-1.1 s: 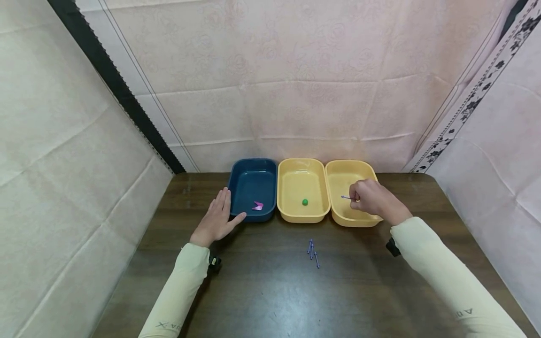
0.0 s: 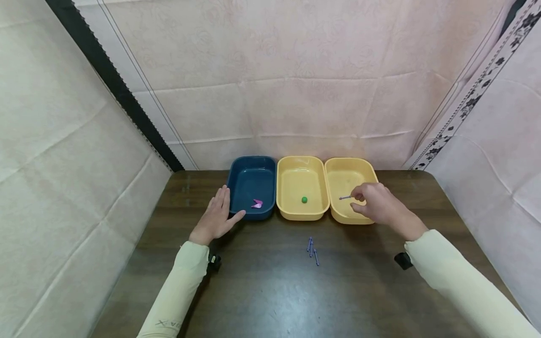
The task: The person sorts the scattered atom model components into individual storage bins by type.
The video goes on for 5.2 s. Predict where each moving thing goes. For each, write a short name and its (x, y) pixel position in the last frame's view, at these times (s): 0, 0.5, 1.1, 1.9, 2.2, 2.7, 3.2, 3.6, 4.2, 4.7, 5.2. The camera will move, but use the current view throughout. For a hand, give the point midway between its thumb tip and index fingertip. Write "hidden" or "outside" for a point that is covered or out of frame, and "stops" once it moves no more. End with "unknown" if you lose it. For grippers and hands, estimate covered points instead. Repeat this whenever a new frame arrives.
purple connector stick: (316, 257) (316, 257) (316, 257) (317, 250) (326, 241) (340, 219) (349, 197) (346, 198) (345, 206) hidden hidden
right hand: (350, 202) (339, 229) (321, 259) (325, 255) (332, 245) (346, 222) (356, 201) (350, 201) (349, 193) (339, 201) (325, 220)

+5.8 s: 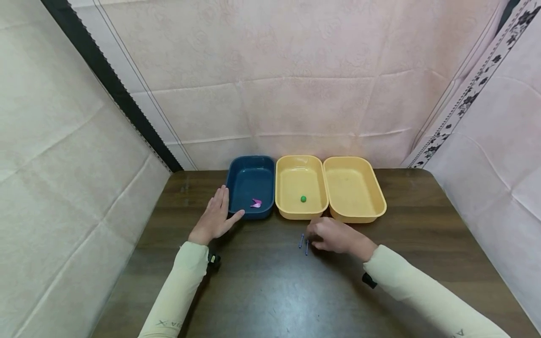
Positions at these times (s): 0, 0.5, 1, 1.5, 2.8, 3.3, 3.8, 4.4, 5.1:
purple connector stick: (307, 247) (307, 248) (310, 251) (322, 242) (353, 201) (351, 192) (366, 198) stops
right hand: (309, 241) (310, 245) (315, 247) (326, 240) (360, 200) (357, 192) (355, 189) (340, 192) (316, 216)

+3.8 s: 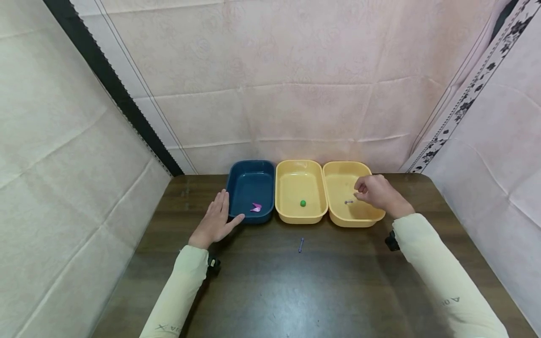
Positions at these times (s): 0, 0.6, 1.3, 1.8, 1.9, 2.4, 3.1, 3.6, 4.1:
purple connector stick: (301, 245) (301, 245) (301, 245) (301, 245) (301, 245) (301, 245) (301, 253) (307, 248) (320, 227)
right hand: (355, 193) (340, 195) (315, 219) (306, 234) (305, 236) (302, 243) (305, 250) (311, 246) (324, 227)

